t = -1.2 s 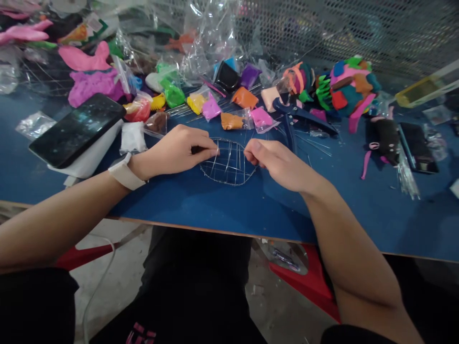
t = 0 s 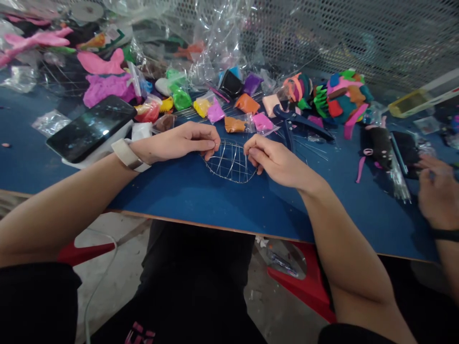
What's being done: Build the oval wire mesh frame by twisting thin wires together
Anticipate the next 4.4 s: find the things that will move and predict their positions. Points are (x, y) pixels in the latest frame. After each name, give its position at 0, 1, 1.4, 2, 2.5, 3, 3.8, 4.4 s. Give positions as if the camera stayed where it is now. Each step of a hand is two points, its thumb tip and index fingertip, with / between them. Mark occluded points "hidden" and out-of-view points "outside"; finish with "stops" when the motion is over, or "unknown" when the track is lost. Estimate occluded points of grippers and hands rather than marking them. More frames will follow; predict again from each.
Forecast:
oval wire mesh frame: (231, 161) (239, 163) (237, 161) (245, 157) (248, 160) (241, 160) (241, 158) (237, 164)
left hand: (220, 147)/(214, 154) (225, 156)/(230, 162) (230, 157)/(242, 129) (241, 148)/(231, 145) (236, 154)/(246, 147) (234, 145)/(245, 143) (237, 146)/(240, 145) (236, 150)/(230, 146)
right hand: (248, 149)/(246, 157) (232, 165)/(235, 162) (246, 153)/(246, 167) (254, 146)/(258, 165) (249, 161)/(252, 179) (241, 161)/(241, 177) (268, 141)/(259, 131) (257, 151)/(253, 146)

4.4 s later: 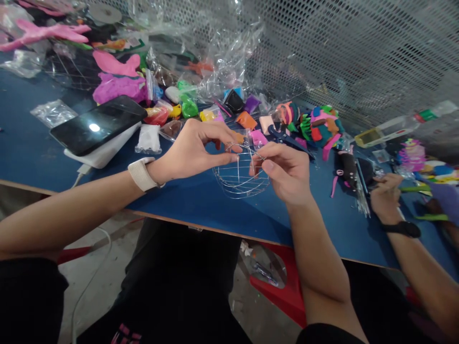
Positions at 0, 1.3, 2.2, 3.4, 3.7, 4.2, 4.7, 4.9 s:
oval wire mesh frame: (241, 172) (237, 177) (231, 147) (242, 184) (241, 187) (238, 189) stops
left hand: (242, 160)/(237, 156) (240, 152)/(233, 153) (221, 124)/(211, 133) (248, 171)/(240, 165) (250, 172)/(240, 160) (247, 169)/(235, 161) stops
right hand: (260, 163)/(256, 158) (271, 148)/(250, 154) (248, 162)/(240, 161) (236, 165)/(240, 163) stops

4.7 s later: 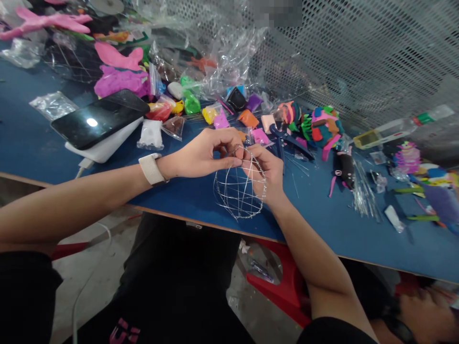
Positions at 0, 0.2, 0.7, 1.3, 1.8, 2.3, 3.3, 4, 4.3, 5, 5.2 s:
oval wire mesh frame: (240, 186) (240, 187) (235, 195) (226, 210) (230, 206) (240, 188) (240, 192) (230, 190) (231, 192) (224, 194) (225, 192)
left hand: (250, 168)/(236, 161) (248, 166)/(237, 159) (249, 171)/(238, 165) (243, 190)/(239, 184) (246, 186)/(236, 178) (243, 164)/(252, 158) (242, 163)/(243, 170) (242, 156)/(245, 159) (243, 159)/(242, 162) (239, 160)/(241, 163) (237, 159)/(239, 163)
right hand: (243, 161)/(242, 165) (242, 160)/(241, 164) (245, 169)/(240, 169) (235, 189)/(243, 182) (234, 187)/(241, 178) (240, 168)/(258, 157) (261, 160)/(245, 150) (254, 165)/(250, 149) (245, 158)/(247, 150) (242, 158)/(237, 157) (243, 156)/(238, 152)

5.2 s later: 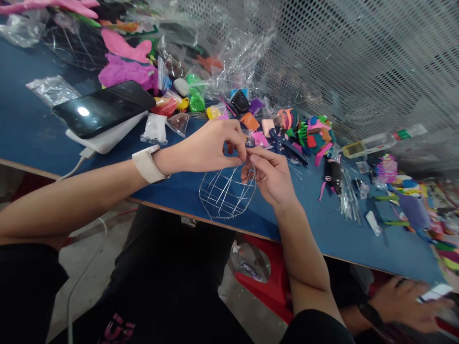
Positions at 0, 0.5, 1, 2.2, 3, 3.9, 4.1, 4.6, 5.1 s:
oval wire mesh frame: (227, 190) (228, 190) (234, 180) (229, 201) (229, 209) (241, 201) (241, 196) (240, 198) (250, 198)
left hand: (240, 158)/(242, 162) (237, 159)/(239, 168) (243, 150)/(242, 158) (245, 168)/(246, 174) (246, 173)/(245, 176) (246, 165)/(247, 170) (249, 162)/(248, 166) (246, 161)/(247, 168) (247, 168)/(249, 168)
right hand: (247, 156)/(242, 153) (253, 150)/(241, 153) (262, 153)/(253, 148) (242, 181)/(266, 180) (240, 179)/(254, 183) (251, 169)/(265, 177) (252, 169)/(263, 171) (252, 167)/(251, 167) (253, 169)/(253, 166)

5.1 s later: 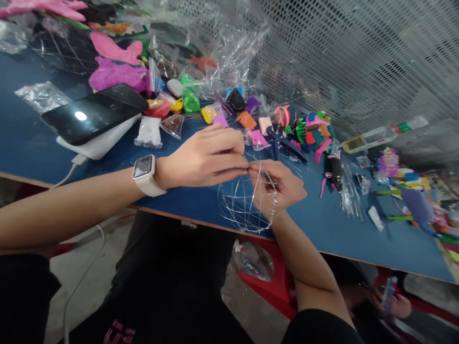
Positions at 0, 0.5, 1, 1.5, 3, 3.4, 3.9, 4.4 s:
oval wire mesh frame: (247, 200) (246, 203) (243, 205) (243, 210) (196, 236) (191, 228) (199, 238) (209, 242)
left hand: (244, 169)/(246, 169) (248, 168)/(251, 169) (246, 169)/(249, 170) (247, 168)/(247, 172) (243, 214)/(240, 209) (251, 214)/(240, 209) (248, 211)/(241, 204) (246, 197)/(244, 195)
right hand: (249, 170)/(250, 167) (251, 171)/(253, 169) (246, 173)/(252, 173) (248, 169)/(253, 174) (238, 217)/(240, 205) (232, 218)/(240, 206) (235, 208)/(243, 204) (237, 198)/(246, 195)

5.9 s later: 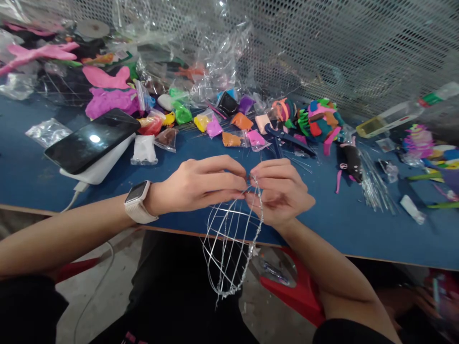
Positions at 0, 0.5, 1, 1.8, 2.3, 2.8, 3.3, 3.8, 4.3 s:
oval wire mesh frame: (232, 241) (237, 244) (249, 237) (242, 216) (241, 205) (239, 226) (234, 236) (236, 236) (238, 223)
left hand: (242, 198)/(243, 192) (237, 195)/(236, 198) (248, 200)/(245, 185) (236, 187)/(242, 187) (228, 176)/(237, 186) (237, 181)/(239, 184) (247, 190)/(237, 187) (244, 190)/(240, 188) (236, 181)/(240, 186)
right hand: (239, 191)/(249, 186) (240, 186)/(247, 192) (245, 182)/(248, 187) (245, 191)/(241, 187) (239, 182)/(243, 186) (243, 185)/(240, 186) (242, 185)/(240, 196) (237, 183)/(245, 198) (242, 183)/(258, 187)

